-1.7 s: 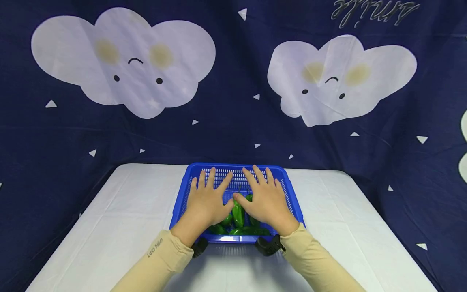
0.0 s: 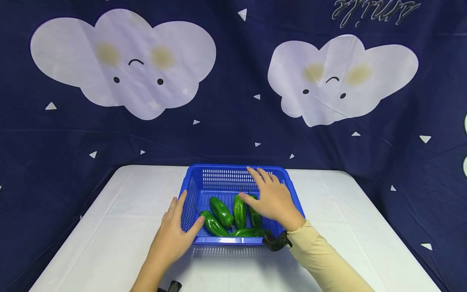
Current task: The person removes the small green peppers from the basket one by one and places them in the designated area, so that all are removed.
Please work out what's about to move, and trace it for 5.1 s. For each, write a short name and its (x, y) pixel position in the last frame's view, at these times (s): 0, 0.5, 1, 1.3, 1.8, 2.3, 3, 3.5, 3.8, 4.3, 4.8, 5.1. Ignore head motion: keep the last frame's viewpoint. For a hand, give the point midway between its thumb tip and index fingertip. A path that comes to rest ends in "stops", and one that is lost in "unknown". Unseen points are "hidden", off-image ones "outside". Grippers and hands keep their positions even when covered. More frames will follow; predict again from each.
green pepper: (255, 214) (255, 214) (255, 214) (255, 214) (255, 214) (255, 214) (255, 214) (255, 214) (255, 214) (262, 213) stops
left hand: (194, 203) (191, 209) (190, 213) (191, 216) (194, 221) stops
right hand: (244, 180) (245, 180) (247, 181) (247, 183) (242, 199) (238, 208) (248, 208) (251, 208) (249, 209) stops

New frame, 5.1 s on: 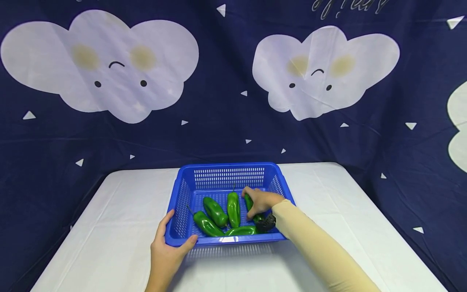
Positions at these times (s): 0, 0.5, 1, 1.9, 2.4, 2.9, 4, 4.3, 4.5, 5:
green pepper: (252, 208) (251, 205) (252, 200) (257, 193) (257, 194) (257, 194) (273, 188) (286, 186) (295, 187) (310, 192)
right hand: (244, 209) (243, 206) (241, 198) (242, 190) (242, 193) (242, 193) (257, 183) (270, 180) (278, 180) (294, 183)

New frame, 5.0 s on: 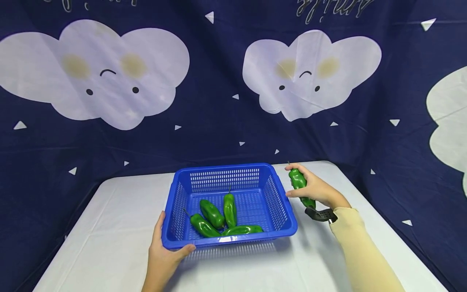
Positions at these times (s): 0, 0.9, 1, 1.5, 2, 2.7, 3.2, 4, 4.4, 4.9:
green pepper: (302, 189) (312, 201) (312, 201) (307, 205) (318, 205) stops
right hand: (287, 181) (299, 195) (299, 196) (296, 201) (295, 181) (254, 162) (225, 186) (223, 205) (224, 207) (227, 212)

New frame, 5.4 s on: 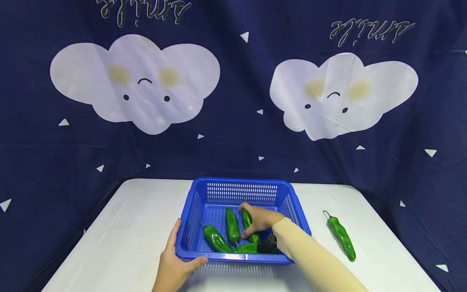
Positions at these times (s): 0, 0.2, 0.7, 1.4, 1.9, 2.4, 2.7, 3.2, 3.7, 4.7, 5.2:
green pepper: (250, 225) (250, 225) (250, 225) (251, 219) (250, 216) (251, 209) (254, 207) (266, 206) (281, 206) (319, 207) (327, 212)
right hand: (240, 225) (240, 225) (241, 225) (242, 217) (241, 213) (242, 204) (245, 203) (255, 202) (270, 200) (310, 199) (319, 205)

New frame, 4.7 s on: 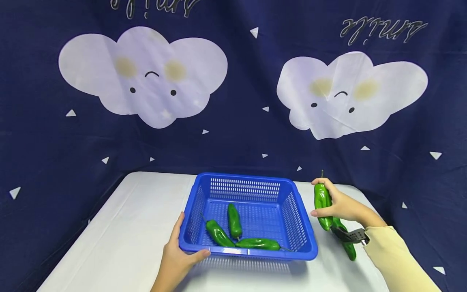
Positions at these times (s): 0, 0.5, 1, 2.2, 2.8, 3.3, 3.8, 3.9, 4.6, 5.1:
green pepper: (323, 206) (332, 212) (332, 220) (324, 238) stops
right hand: (314, 198) (323, 204) (322, 214) (313, 232) (312, 205) (283, 182) (256, 182) (252, 183) (232, 195) (227, 211)

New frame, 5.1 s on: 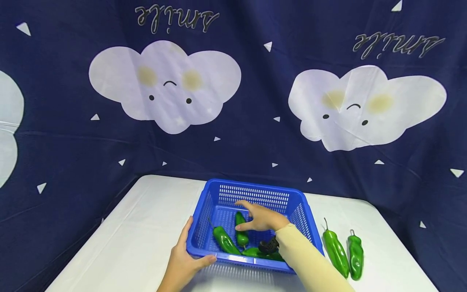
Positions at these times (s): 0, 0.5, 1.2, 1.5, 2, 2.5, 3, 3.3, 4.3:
dark green pepper: (241, 230) (241, 230) (248, 226) (249, 219) (250, 223) stops
right hand: (235, 218) (235, 226) (241, 224) (241, 220) (240, 223) stops

